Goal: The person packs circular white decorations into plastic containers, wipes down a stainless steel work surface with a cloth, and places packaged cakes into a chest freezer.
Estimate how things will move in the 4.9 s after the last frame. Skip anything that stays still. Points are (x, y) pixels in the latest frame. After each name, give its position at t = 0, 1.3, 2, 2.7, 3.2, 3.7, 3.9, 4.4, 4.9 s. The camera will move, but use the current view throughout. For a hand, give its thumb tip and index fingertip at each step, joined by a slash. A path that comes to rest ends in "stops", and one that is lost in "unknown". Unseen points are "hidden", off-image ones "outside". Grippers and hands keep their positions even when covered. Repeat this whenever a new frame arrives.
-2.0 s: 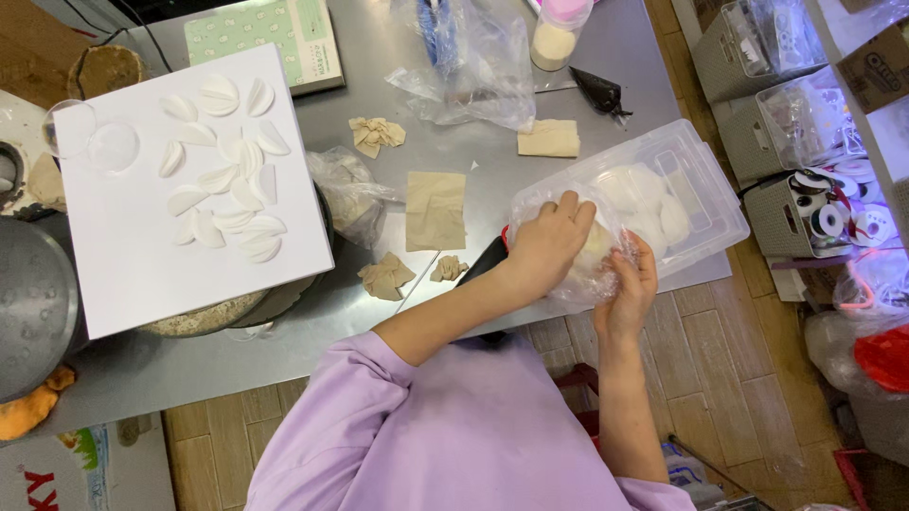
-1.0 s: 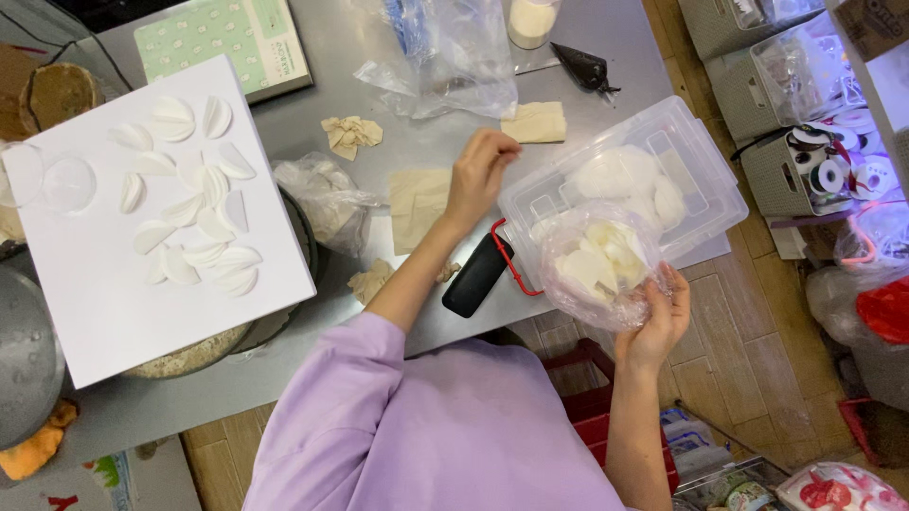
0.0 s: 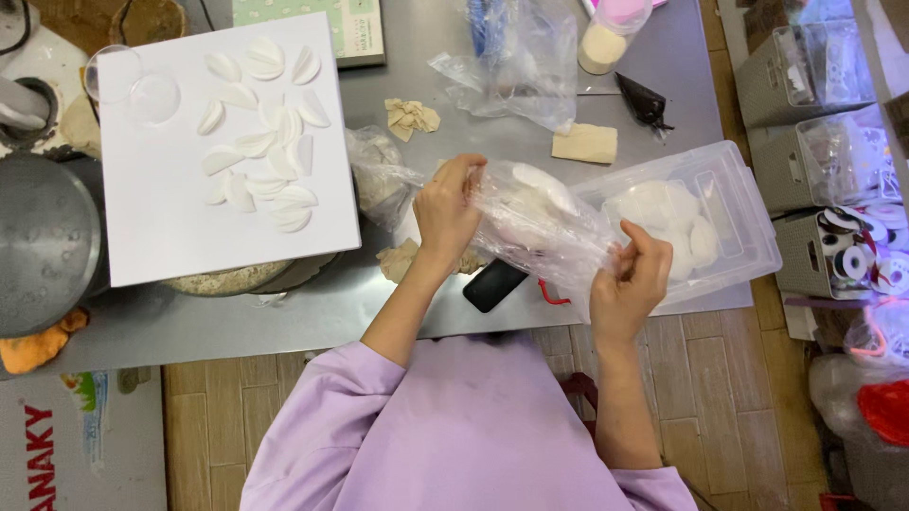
pinkish plastic bag of fondant pieces: (533, 220) (482, 132) stops
flat brown paper tissue: hidden (416, 245) (513, 236) (524, 219) (496, 285) (507, 309) (536, 354) outside outside
crumpled brown tissue: (411, 118) (411, 118) (419, 116) (469, 191) hidden hidden hidden hidden hidden
crumpled brown tissue: (398, 260) (406, 278) hidden hidden hidden hidden hidden hidden hidden
small brown tissue scrap: (470, 261) (448, 270) hidden hidden hidden hidden hidden hidden hidden
left hand: (474, 180)/(479, 159) (396, 285)/(402, 269) (422, 122)/(419, 116) (459, 191)/(452, 169) (497, 288)/(487, 244) (498, 312)/(512, 299) (534, 364)/(552, 338) outside outside
right hand: (608, 252)/(624, 225) (455, 276)/(451, 261) (511, 250)/(507, 235) (519, 230)/(522, 210) (510, 276)/(500, 263) (509, 331)/(516, 281) (530, 360)/(544, 328) outside/(556, 510) outside

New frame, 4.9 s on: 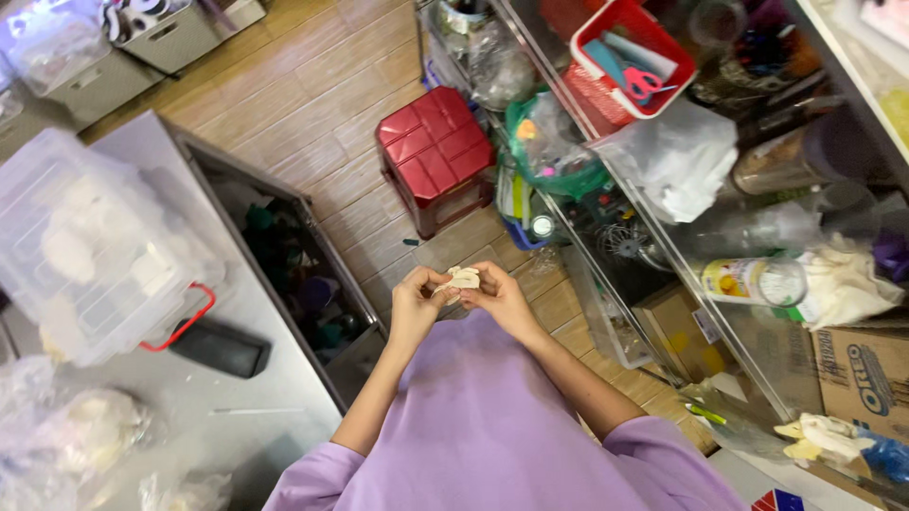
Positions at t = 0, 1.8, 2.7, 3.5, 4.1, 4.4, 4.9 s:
small cup of white powder: outside outside outside (65, 278) (89, 264) stops
left hand: (452, 287)/(445, 280) outside outside (168, 459)/(147, 455) outside outside outside
right hand: (464, 291)/(463, 271) (275, 474)/(245, 488) outside (91, 286)/(23, 259) outside outside outside

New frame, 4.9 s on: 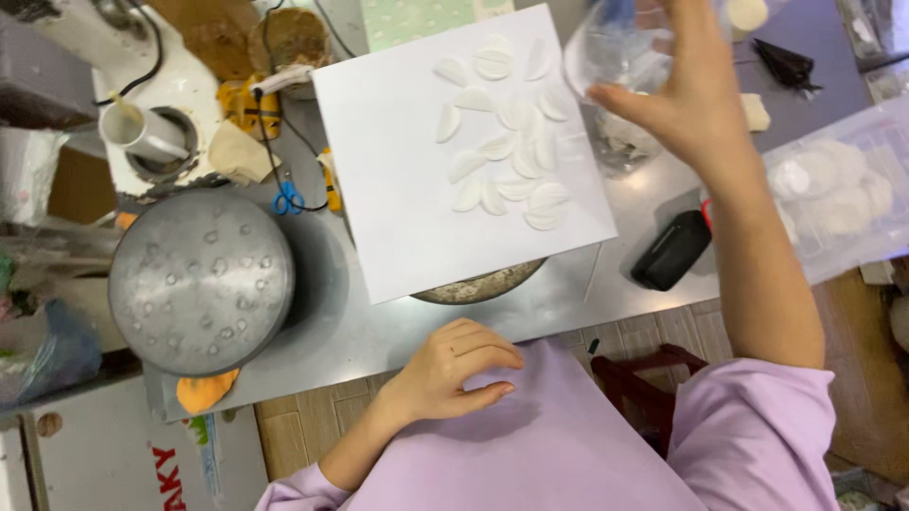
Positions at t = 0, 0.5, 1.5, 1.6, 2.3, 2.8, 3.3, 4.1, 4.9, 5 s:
empty clear plastic cup: (611, 60) outside (875, 234) stops
clear bag with cream fondant lump: (659, 154) (659, 154) (599, 146) (585, 145) (662, 151) outside outside stops
white square board with fondant petals: (463, 153) (463, 153) (463, 153) (463, 153) (463, 153) (463, 153) (463, 153) (478, 164) (603, 88) (631, 70)
worn metal cake turntable: (480, 287) (480, 287) (480, 287) (480, 287) (480, 287) (480, 287) (480, 287) (455, 303) (570, 221) (600, 203)
left hand: (507, 387)/(512, 368) (634, 288)/(636, 240) (609, 176)/(595, 130) (579, 187)/(572, 148) (667, 201)/(657, 150) (692, 269)/(690, 229) (613, 310)/(624, 293) (376, 312)/(378, 279) (503, 217)/(478, 199) (532, 193)/(491, 177)
right hand: (602, 96)/outside (883, 216)/outside (732, 210)/(746, 184) (698, 183)/(715, 148) (648, 157)/(648, 154) outside outside (582, 249)/(563, 211) (708, 178)/(694, 129) (734, 151)/(721, 102)

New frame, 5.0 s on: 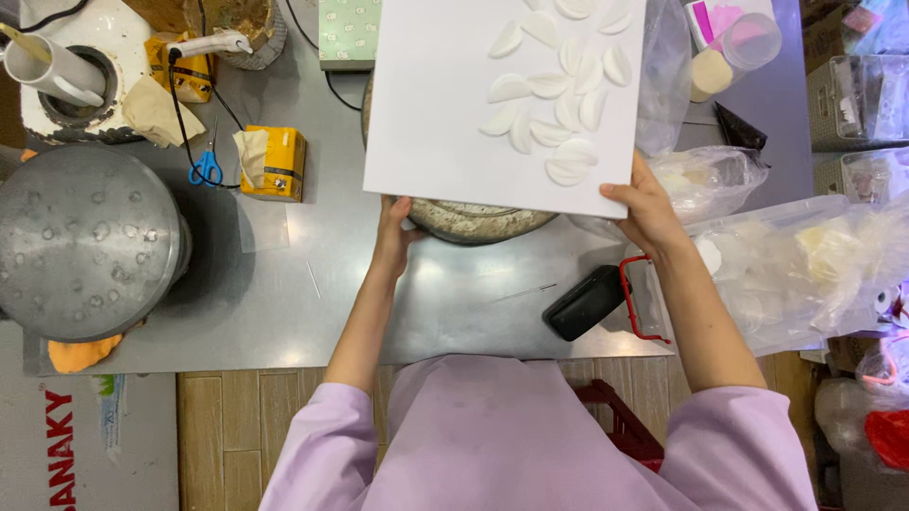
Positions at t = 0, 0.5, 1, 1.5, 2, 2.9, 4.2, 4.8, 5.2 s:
pinkish plastic bag of fondant pieces: (706, 180) (706, 180) (706, 180) (706, 180) (706, 180) (706, 180) (666, 158) (678, 158) (677, 154)
white square board with fondant petals: (506, 88) (541, 44) (539, 42) (570, 35) stops
worn metal cake turntable: (476, 220) (512, 175) (507, 182) (489, 153) stops
large empty clear plastic bag: (663, 78) (663, 78) (693, 43) outside (618, 325) outside hidden hidden hidden
left hand: (409, 200)/(389, 178) (452, 163)/(417, 143) (441, 167)/(417, 147) (427, 211)/(377, 175) (562, 299)/(549, 240) (555, 337)/(579, 331) (628, 188)/(629, 176) (632, 200)/(634, 163) (506, 297)/(496, 290)
right hand: (603, 187)/(604, 134) (674, 86)/(667, 71) (634, 97)/(658, 68) outside (641, 348)/(656, 269) (827, 141)/(825, 128) (661, 166)/(667, 143) (661, 146)/(667, 122) (697, 229)/(676, 179)

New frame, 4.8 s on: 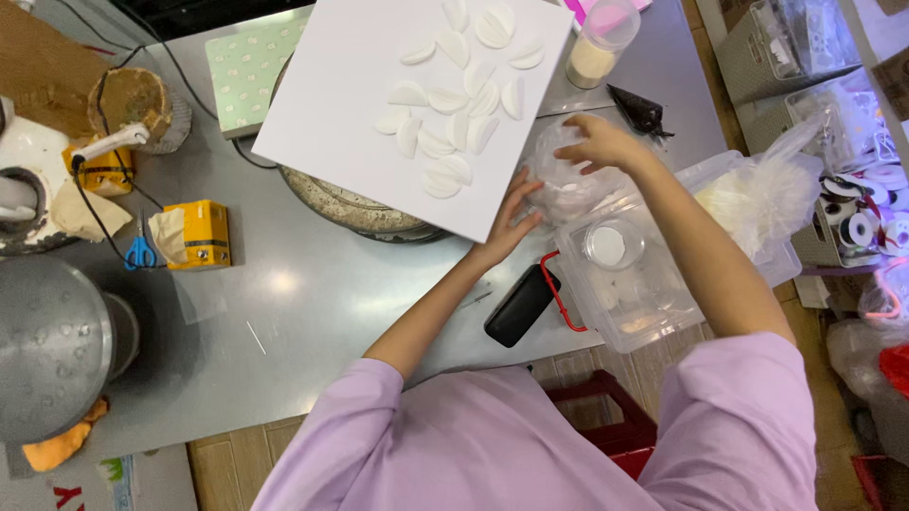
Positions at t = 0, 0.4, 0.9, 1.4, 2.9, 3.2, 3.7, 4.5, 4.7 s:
thin metal needle tool: (474, 299) (467, 317) (420, 370) (365, 414) (587, 360) (637, 276) (616, 328) stops
orange cloth: (61, 443) (61, 443) (61, 443) (61, 443) (61, 443) (61, 443) (61, 443) (61, 443) (44, 456)
left hand: (538, 218)/(534, 182) (454, 331)/(444, 326) (410, 383)/(407, 371) (289, 340)/(272, 339) (484, 314)/(499, 288) (465, 404)/(484, 386) (471, 379)/(479, 357) (149, 448)/(115, 435) (128, 425)/(88, 414)
right hand: (559, 159)/(562, 133) (574, 248)/(550, 202) (425, 374)/(425, 373) (395, 394)/(394, 401) (572, 351)/(573, 335) (642, 291)/(643, 264) (535, 359)/(549, 330) (240, 441)/(221, 432) (182, 449)/(159, 446)

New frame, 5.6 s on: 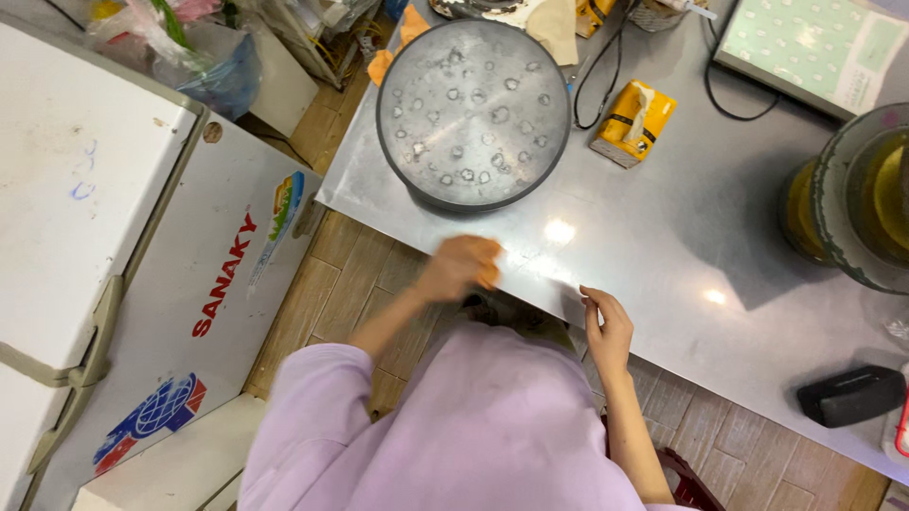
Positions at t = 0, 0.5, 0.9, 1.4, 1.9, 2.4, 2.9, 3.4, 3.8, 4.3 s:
orange cloth: (480, 261) (345, 190) (521, 225) (575, 273) (746, 216) (735, 302) (822, 318) (658, 359) (431, 251) (676, 347)
left hand: (486, 273)/(490, 278) (362, 206)/(349, 188) (508, 237)/(517, 215) (574, 289)/(567, 256) (741, 217)/(744, 190) (712, 304)/(728, 283) (806, 322)/(829, 308) (608, 353)/(637, 349) (420, 270)/(420, 239) (668, 432)/(690, 400)
right hand: (591, 300)/(585, 288) (589, 304)/(584, 294) (607, 328)/(600, 316) (705, 420)/(700, 405) (736, 479)/(735, 466) (741, 466)/(738, 451) (730, 486)/(730, 474) (688, 377)/(680, 363) (615, 340)/(605, 325) (673, 375)/(691, 363)

